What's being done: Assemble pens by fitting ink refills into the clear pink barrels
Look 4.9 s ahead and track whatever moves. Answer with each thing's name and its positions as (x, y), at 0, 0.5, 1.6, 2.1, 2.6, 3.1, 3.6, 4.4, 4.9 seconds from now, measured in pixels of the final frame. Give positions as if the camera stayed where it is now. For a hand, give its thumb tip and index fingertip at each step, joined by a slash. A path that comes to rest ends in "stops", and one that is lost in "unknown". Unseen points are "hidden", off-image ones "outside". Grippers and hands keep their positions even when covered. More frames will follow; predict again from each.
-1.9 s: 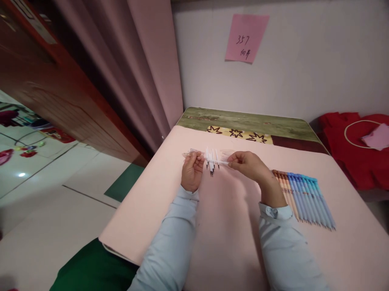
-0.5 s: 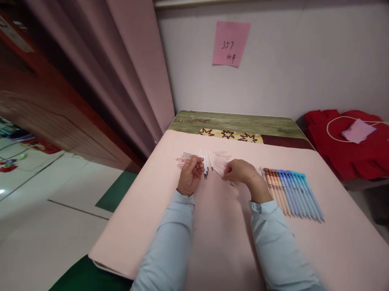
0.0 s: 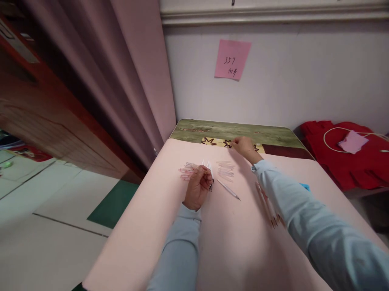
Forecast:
clear pink upper pen barrel: (202, 173) (202, 173) (210, 174) (210, 177) (210, 178) (213, 177) (214, 178) (215, 177) (212, 174)
left hand: (204, 169)/(205, 169) (204, 168)/(205, 169) (221, 175)/(220, 174) (217, 173)/(217, 176) (216, 173)/(215, 175) (219, 174)/(217, 176) (219, 174)/(218, 177) (219, 173)/(219, 176) (215, 171)/(213, 170)
right hand: (233, 144)/(233, 145) (222, 142)/(223, 143) (222, 174)/(221, 178) (233, 171)/(232, 174) (239, 183)/(237, 187) (222, 179)/(220, 175) (223, 175)/(221, 176) (226, 176)/(225, 177) (225, 174)/(222, 174)

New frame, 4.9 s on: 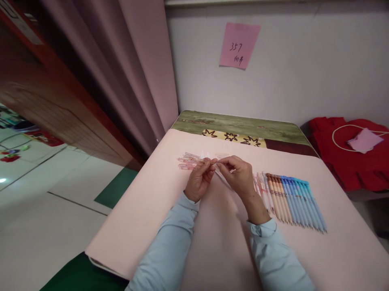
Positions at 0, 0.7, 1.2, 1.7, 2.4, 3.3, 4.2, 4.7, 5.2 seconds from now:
clear pink upper pen barrel: (208, 164) (208, 166) (200, 164) (200, 163) (196, 161) stops
clear lower pen barrel with refill: (222, 179) (223, 179) (223, 179) (223, 166) (220, 167) (219, 167) stops
left hand: (210, 161)/(209, 160) (213, 163)/(212, 164) (200, 158)/(201, 159) (201, 159)/(203, 160) (204, 158)/(206, 161) (212, 163)/(209, 159) stops
right hand: (220, 164)/(217, 165) (217, 164)/(216, 166) (226, 176)/(229, 178) (225, 170)/(226, 171) (223, 170)/(223, 172) (216, 167)/(220, 167) (219, 162)/(219, 175) (216, 163)/(218, 173) (213, 167)/(218, 169)

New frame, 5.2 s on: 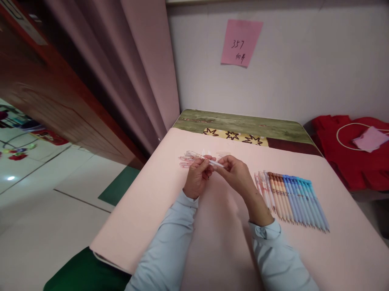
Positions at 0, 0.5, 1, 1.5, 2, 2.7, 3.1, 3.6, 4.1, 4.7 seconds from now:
clear lower pen barrel with refill: (218, 164) (219, 163) (219, 164) (212, 166) stops
left hand: (210, 159)/(211, 159) (211, 159)/(211, 164) (209, 159)/(211, 163) (209, 158)/(212, 161) (212, 159)/(212, 158) (211, 161)/(199, 149) (210, 161)/(198, 150) (204, 157)/(195, 151) (206, 158)/(199, 154) (211, 157)/(206, 153)
right hand: (214, 165)/(219, 168) (217, 166)/(221, 165) (214, 165)/(220, 165) (213, 166)/(216, 174) (215, 169)/(215, 175) (214, 170)/(216, 179) (214, 171)/(216, 180) (223, 159)/(219, 170) (218, 164)/(218, 173) (215, 169)/(216, 172)

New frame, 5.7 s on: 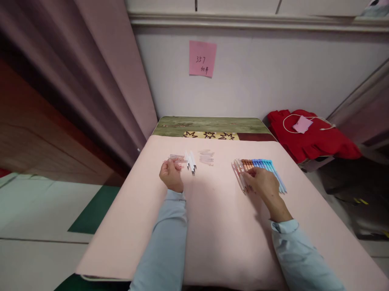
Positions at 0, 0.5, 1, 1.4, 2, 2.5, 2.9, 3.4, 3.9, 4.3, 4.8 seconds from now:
clear pink upper pen barrel: hidden hidden hidden (174, 169) (173, 169) (180, 157) (181, 156) (182, 156) (183, 153) (183, 153) (169, 159)
left hand: (169, 159)/(175, 162) (158, 161)/(162, 161) (156, 170)/(157, 164) (163, 171)/(164, 165) (163, 171)/(165, 165) (179, 160)/(177, 154) (187, 160)/(185, 155) (188, 159)/(187, 156) (188, 158)/(189, 159) (187, 158)/(188, 158) (171, 155)/(172, 157)
right hand: (245, 173)/(248, 176) (200, 157)/(200, 160) (189, 165)/(189, 165) (184, 170)/(183, 169) (183, 171)/(183, 173) (191, 158)/(190, 161) (192, 157)/(191, 163) (193, 157)/(191, 166) (191, 153)/(189, 167) (189, 155)/(188, 168) (217, 152)/(218, 155)

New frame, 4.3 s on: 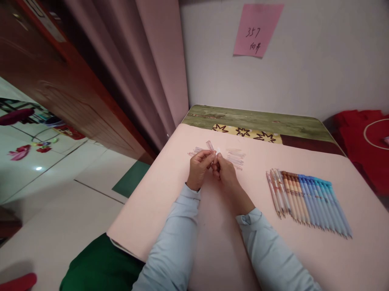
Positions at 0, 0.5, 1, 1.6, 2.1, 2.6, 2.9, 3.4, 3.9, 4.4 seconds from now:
clear pink upper pen barrel: (211, 149) (195, 152) (193, 152) (205, 158) (210, 159) (209, 159) (190, 155) (196, 153) stops
clear lower pen barrel: hidden (235, 163) (235, 163) (233, 160) (226, 158) (225, 159) (230, 159) (236, 159) hidden hidden
left hand: (215, 155)/(215, 155) (198, 148)/(198, 150) (194, 147)/(195, 149) (211, 152)/(213, 155) (219, 156)/(219, 160) (216, 154)/(217, 160) (184, 150)/(186, 151) (190, 150)/(193, 152) (194, 150)/(198, 150) (197, 150)/(200, 150)
right hand: (218, 152)/(214, 166) (252, 155)/(252, 158) (244, 170)/(242, 169) (236, 161)/(235, 163) (228, 161)/(226, 161) (218, 159)/(225, 159) (228, 158)/(229, 161) (245, 158)/(243, 160) (217, 164)/(221, 164) (223, 163)/(223, 167)

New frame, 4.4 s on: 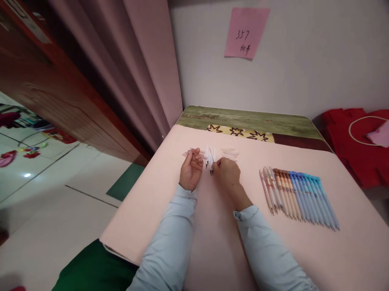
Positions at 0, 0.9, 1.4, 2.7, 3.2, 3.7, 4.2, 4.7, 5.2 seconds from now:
clear lower pen barrel: hidden hidden hidden (229, 161) (229, 163) (225, 158) (222, 157) (218, 159) (215, 157)
white ink refill: (211, 157) (207, 161) (206, 162) (203, 153) (203, 153) (202, 153) (204, 154) (210, 157) (210, 156)
left hand: (191, 151)/(194, 151) (195, 150)/(199, 154) (196, 151)/(200, 154) (190, 151)/(192, 151) (191, 151)/(193, 151) (190, 150)/(192, 152) (193, 150)/(194, 151) (202, 151)/(203, 153) (202, 152)/(204, 151)
right hand: (217, 163)/(217, 167) (214, 173)/(221, 176) (215, 173)/(221, 177) (235, 165)/(233, 165) (234, 168)/(234, 167) (228, 161)/(228, 160) (227, 161)/(226, 161) (223, 161)/(222, 162) (218, 160)/(217, 156)

